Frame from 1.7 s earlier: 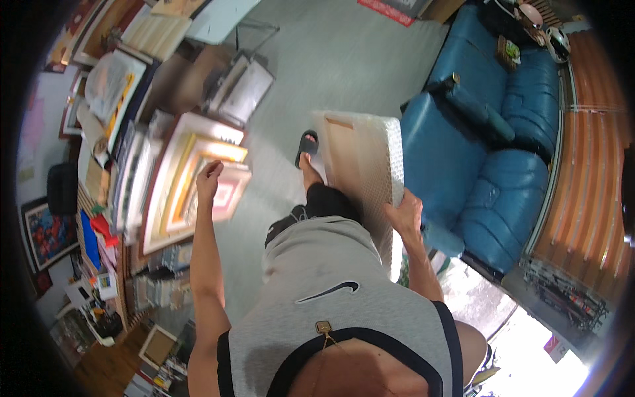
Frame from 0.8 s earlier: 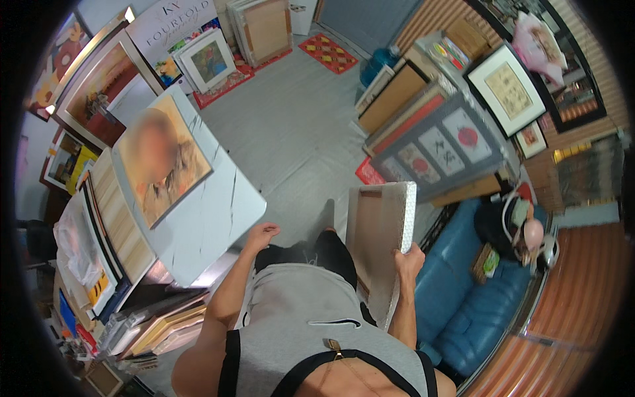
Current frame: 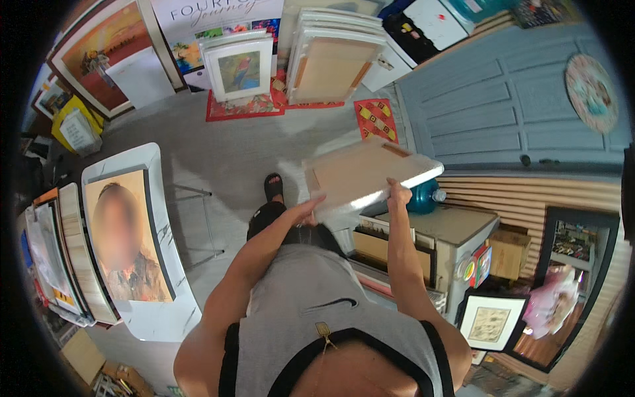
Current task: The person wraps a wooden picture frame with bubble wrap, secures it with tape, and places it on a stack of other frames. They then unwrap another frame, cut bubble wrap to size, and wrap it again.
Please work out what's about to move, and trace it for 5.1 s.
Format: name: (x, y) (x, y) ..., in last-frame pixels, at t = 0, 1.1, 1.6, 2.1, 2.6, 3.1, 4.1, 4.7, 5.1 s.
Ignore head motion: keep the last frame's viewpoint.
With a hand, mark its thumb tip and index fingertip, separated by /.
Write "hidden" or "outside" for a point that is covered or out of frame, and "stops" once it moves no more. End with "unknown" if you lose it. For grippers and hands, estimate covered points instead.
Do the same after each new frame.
bubble-wrapped picture frame: (369, 178) (343, 73) (320, 74) (320, 74) hidden hidden hidden hidden hidden
left hand: (324, 198)/(322, 212) (299, 62)/(295, 72) (298, 157)/(295, 164) (323, 283)/(324, 281) (309, 341)/(311, 335) (261, 382)/(264, 379) outside outside outside
right hand: (388, 179)/(392, 185) (352, 69)/(353, 77) (349, 117)/(351, 118) (281, 184)/(281, 179) (229, 345)/(225, 338) (191, 327)/(192, 323) (134, 380)/(132, 376) outside outside

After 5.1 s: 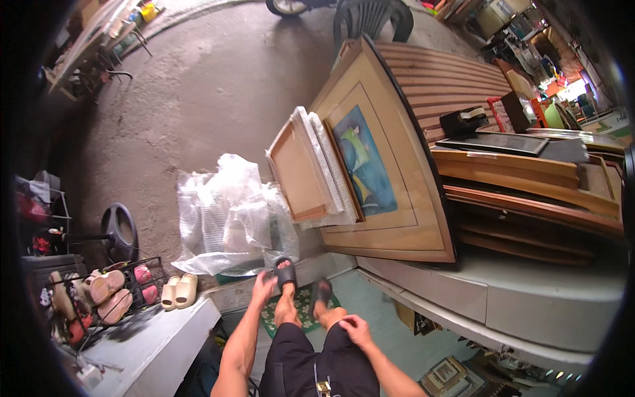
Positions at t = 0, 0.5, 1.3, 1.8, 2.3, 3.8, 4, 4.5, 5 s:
white-framed flower painting: (299, 169) (301, 176) (304, 188) (303, 192) (305, 194) (283, 211) (290, 225) (287, 251) (280, 241)
used bubble wrap sheet: (316, 162) (317, 176) (312, 185) (313, 187) (313, 192) (286, 209) (300, 226) (300, 273) (293, 228)
left hand: (277, 280)/(263, 272) (327, 214)/(321, 214) (316, 221)/(310, 223) (312, 224)/(307, 213) (303, 205)/(304, 196) (287, 224)/(278, 210) (293, 287)/(284, 275) (281, 341)/(280, 333) (299, 284)/(296, 289)
right hand: (340, 322)/(343, 320) (325, 316)/(327, 316) (312, 203)/(322, 192) (305, 204)/(317, 196) (316, 195)/(315, 196) (317, 195)/(311, 192) (331, 158)/(305, 166) (305, 228)/(302, 245) (307, 280)/(299, 269)

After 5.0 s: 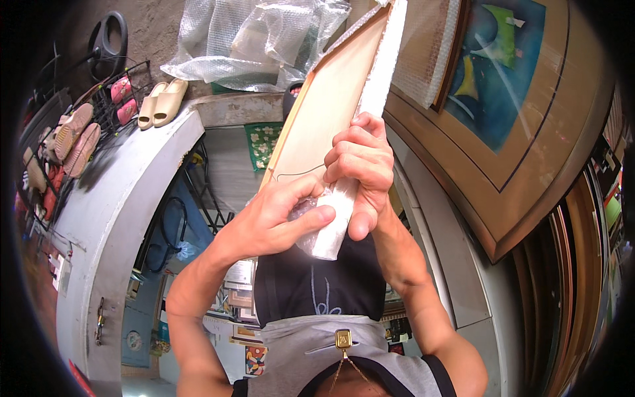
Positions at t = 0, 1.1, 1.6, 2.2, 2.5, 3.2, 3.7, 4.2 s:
white-framed flower painting: (332, 124) (326, 135) (299, 149) (216, 153) (171, 167) (160, 299) (90, 305) (61, 326)
used bubble wrap sheet: (369, 104) (345, 224) (327, 172) (303, 139) (320, 97) (296, 35) (242, 14) (242, 14)
left hand: (328, 211)/(317, 205) (294, 241)/(285, 234) (295, 238)/(278, 231) (207, 232)/(195, 223) (163, 298)/(125, 262) outside outside/(120, 396) unknown
right hand: (357, 252)/(339, 176) (380, 271)/(354, 190) (328, 244)/(329, 231) (382, 157)/(381, 151) (405, 113)/(405, 106) outside (247, 156)/(229, 97) (222, 64)/(232, 65)

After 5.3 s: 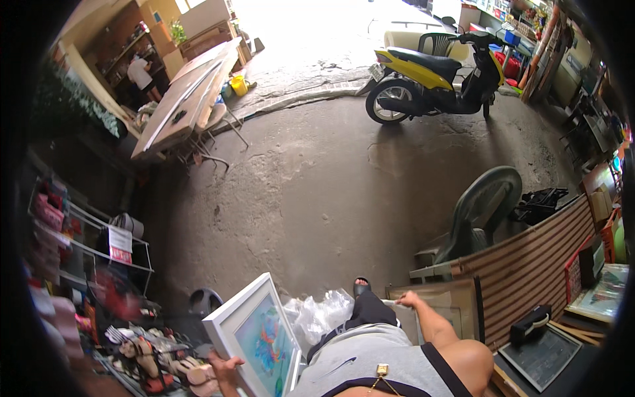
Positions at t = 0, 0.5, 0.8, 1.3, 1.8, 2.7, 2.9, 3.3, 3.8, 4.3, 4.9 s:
white-framed flower painting: (260, 342) (276, 165) (286, 106) (307, 53) (320, 26) (347, 23) (350, 18) (349, 3) outside outside (399, 5)
left hand: (237, 359)/(222, 347) (256, 179)/(252, 175) (275, 110)/(274, 109) (300, 55)/(300, 53) (315, 27)/(315, 26) (342, 23)/(342, 24) (344, 17)/(344, 18) (343, 0)/(343, 0) outside outside (389, 6)/(391, 6)
right hand: (393, 299)/(398, 298) (377, 162)/(380, 164) (397, 177)/(397, 181) (361, 77)/(362, 81) (372, 70)/(373, 73) (384, 17)/(390, 18) (387, 20)/(392, 20) (385, 16)/(389, 16) outside outside (407, 6)/(414, 9)

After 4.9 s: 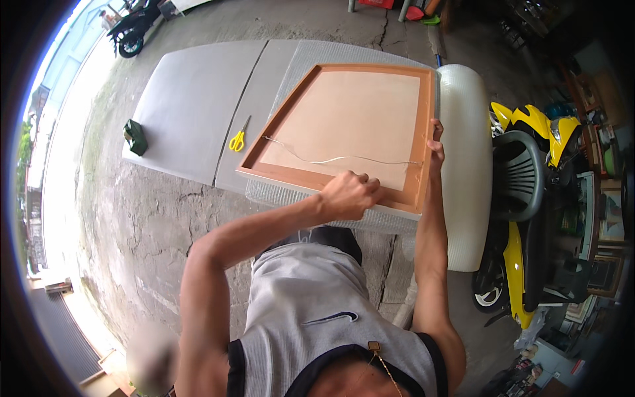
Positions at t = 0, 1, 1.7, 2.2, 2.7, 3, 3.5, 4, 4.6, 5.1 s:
white-framed flower painting: (349, 131) (403, 142) (402, 148) (374, 159) (360, 147) (358, 144) (358, 137) (364, 135) (366, 138) (358, 136)
left hand: (364, 200)/(370, 193) (266, 293)/(263, 296) (247, 269)/(247, 274) (273, 163)/(269, 157) (293, 158)/(290, 146) (288, 151)/(289, 137) (289, 143)/(288, 129) (292, 142)/(291, 129) (293, 143)/(292, 127) (290, 138)/(288, 128)
right hand: (429, 141)/(433, 118) (428, 157)/(439, 158) (428, 160)/(440, 160) (416, 164)/(440, 169) (420, 163)/(432, 170) (418, 162)/(426, 169) (420, 147)/(431, 154) (425, 159)/(434, 158) (430, 161)/(441, 160) (409, 148)/(428, 143)

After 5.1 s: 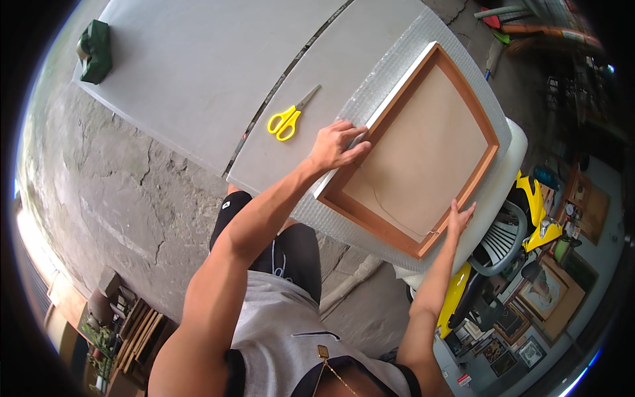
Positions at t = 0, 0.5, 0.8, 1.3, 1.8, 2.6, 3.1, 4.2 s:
yellow-handled scissors: (291, 116) (291, 116) (291, 116) (291, 116) (274, 133) (330, 302) (375, 306) (361, 301)
bubble wrap roll with unrolled sheet: (493, 184) (493, 184) (493, 184) (493, 184) (493, 184) (493, 184) (493, 184) (403, 248)
left hand: (363, 149)/(363, 129) (301, 197)/(308, 175) (300, 198)/(308, 176) (288, 148)/(288, 121) (271, 151)/(259, 124) (320, 307)/(329, 290) (366, 309)/(371, 295) (376, 279)/(372, 272)
right hand: (454, 199)/(468, 202) (345, 217)/(348, 209) (347, 219)/(349, 212) (346, 220)/(350, 210) (375, 242)/(385, 234) (325, 302)/(329, 291) (363, 301)/(371, 290) (349, 306)/(354, 290)

